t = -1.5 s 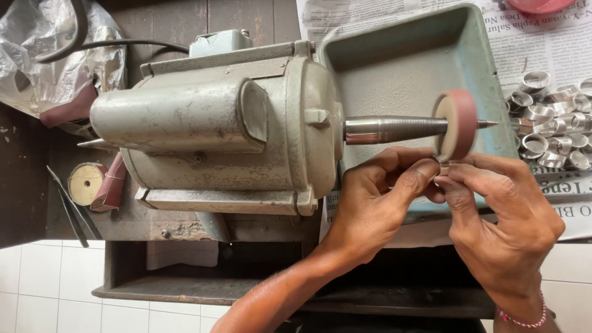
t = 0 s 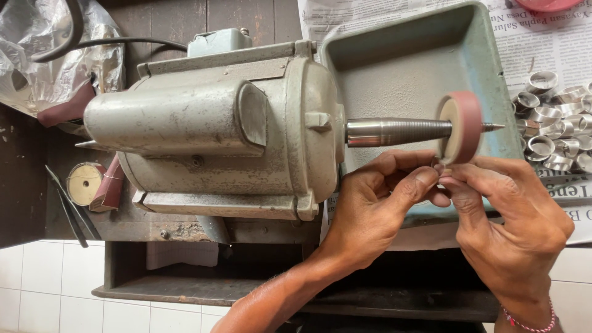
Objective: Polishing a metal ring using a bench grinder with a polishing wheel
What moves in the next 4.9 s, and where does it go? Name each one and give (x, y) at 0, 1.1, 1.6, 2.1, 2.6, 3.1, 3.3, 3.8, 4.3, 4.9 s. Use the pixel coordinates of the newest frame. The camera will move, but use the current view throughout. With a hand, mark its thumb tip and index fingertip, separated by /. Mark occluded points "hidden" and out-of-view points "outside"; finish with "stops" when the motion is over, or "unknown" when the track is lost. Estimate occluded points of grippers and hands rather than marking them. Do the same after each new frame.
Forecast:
silver metal ring: (439, 167) (438, 166) (437, 164) (437, 167) (444, 168) (442, 168) (442, 167) (446, 171) (445, 169) (454, 192)
left hand: (430, 173)/(438, 159) (433, 177)/(438, 152) (431, 172)/(437, 158) (433, 177)/(438, 153) (434, 176)/(440, 162) (435, 173)/(438, 161) (435, 171)/(438, 162) (440, 179)/(443, 167) (435, 175)/(442, 163) (448, 210)/(453, 178)
right hand: (457, 172)/(451, 172) (455, 171)/(455, 170) (458, 166)/(456, 167) (457, 164)/(460, 169) (460, 171)/(459, 167) (460, 166)/(457, 166) (459, 167)/(457, 167) (461, 174)/(458, 172) (460, 171)/(456, 171) (468, 200)/(458, 193)

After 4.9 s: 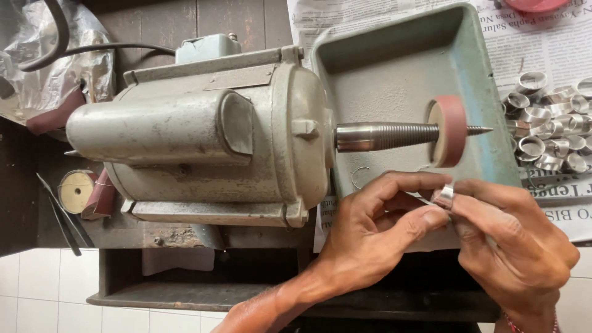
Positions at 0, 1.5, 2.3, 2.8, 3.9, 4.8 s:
silver metal ring: (445, 196) (435, 177) (433, 172) (431, 168) (430, 170) (426, 168)
left hand: (438, 214)/(443, 182) (422, 183)/(430, 171) (421, 175)/(430, 168) (420, 173)/(424, 166) (427, 180)/(426, 163) (424, 178)/(422, 168)
right hand: (458, 204)/(448, 197) (442, 188)/(440, 184) (449, 172)/(444, 175) (446, 172)/(447, 171) stops

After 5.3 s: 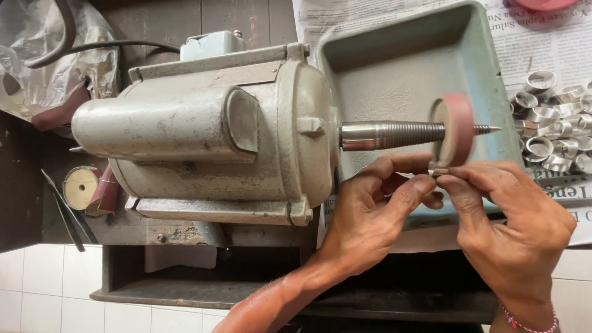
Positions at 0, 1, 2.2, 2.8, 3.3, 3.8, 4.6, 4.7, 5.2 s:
silver metal ring: (438, 169) (436, 170) (449, 185) (451, 207) (440, 207) (437, 202) (443, 199) stops
left hand: (428, 180)/(435, 160) (432, 179)/(432, 169) (441, 198)/(447, 181) (452, 226)/(450, 192) (446, 221)/(444, 191) (439, 210)/(438, 190) (439, 216)/(437, 183) (439, 216)/(434, 182) (434, 211)/(431, 182)
right hand: (452, 168)/(452, 174) (455, 170)/(457, 176) (467, 194)/(464, 191) (466, 222)/(463, 211) (450, 210)/(449, 212) (454, 217)/(450, 207) (459, 200)/(465, 192) (457, 202)/(466, 192) (458, 204)/(462, 194)

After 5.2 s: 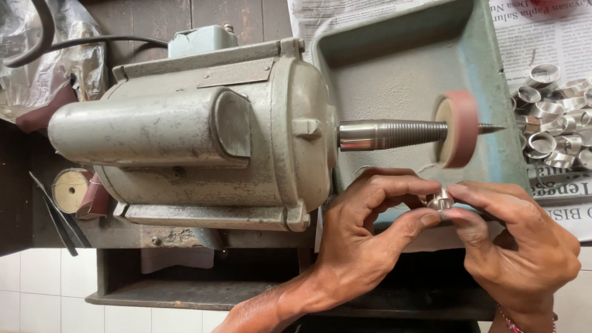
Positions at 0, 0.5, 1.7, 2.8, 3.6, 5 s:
silver metal ring: (440, 200) (435, 182) (427, 162) stops
left hand: (434, 214)/(430, 184) (425, 193)/(423, 177) (421, 172)/(420, 163) (420, 175)/(420, 164) (422, 172)/(423, 164) (428, 172)/(431, 168)
right hand: (457, 205)/(461, 194) (454, 183)/(455, 173) (441, 172)/(440, 167) (444, 175)/(445, 170) (446, 171)/(444, 164) (448, 170)/(446, 166)

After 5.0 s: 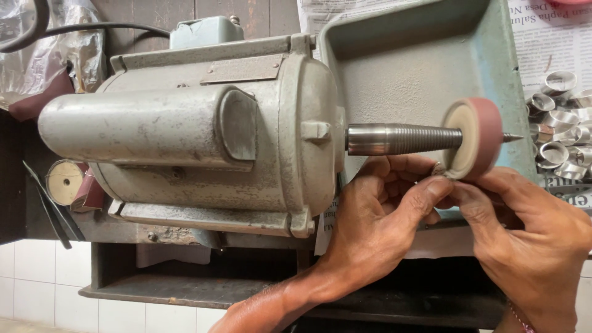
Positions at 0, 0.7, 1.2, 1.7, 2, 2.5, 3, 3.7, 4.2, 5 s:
silver metal ring: (439, 170) (439, 171) (441, 177) (443, 173) (443, 172) (444, 177) (460, 212) (453, 207) (453, 207) (448, 202)
left hand: (443, 181)/(445, 177) (439, 184)/(430, 169) (437, 190)/(433, 177) (443, 184)/(437, 175) (444, 179)/(439, 177) (443, 185)/(440, 174) (449, 219)/(457, 196) (455, 231)/(447, 187) (443, 219)/(455, 191) (432, 210)/(439, 194)
right hand: (461, 178)/(459, 174) (459, 179)/(459, 179) (458, 183)/(458, 183) (464, 180)/(459, 174) (465, 178)/(460, 174) (464, 185)/(460, 180) (475, 224)/(476, 210) (453, 218)/(457, 215) (470, 207)/(472, 193) (457, 202)/(466, 196)

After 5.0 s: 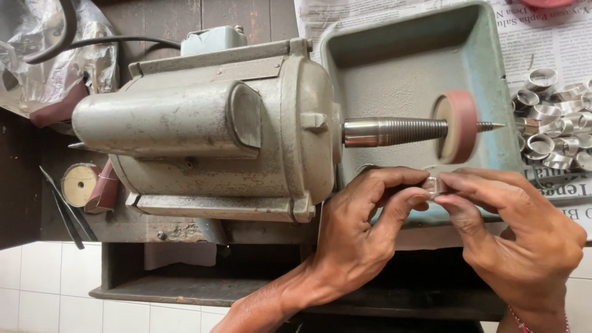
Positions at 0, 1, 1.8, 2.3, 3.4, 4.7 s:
silver metal ring: (433, 187) (427, 163) (427, 157) (429, 162) (428, 157) (436, 177)
left hand: (417, 192)/(424, 178) (419, 166)/(422, 157) (419, 163)/(421, 155) (418, 166)/(422, 158) (417, 163)/(420, 156) (422, 184)/(425, 175)
right hand: (443, 188)/(451, 181) (444, 168)/(445, 171) (446, 162)/(449, 162) (448, 165)/(451, 168) (445, 163)/(448, 165) (450, 177)/(446, 172)

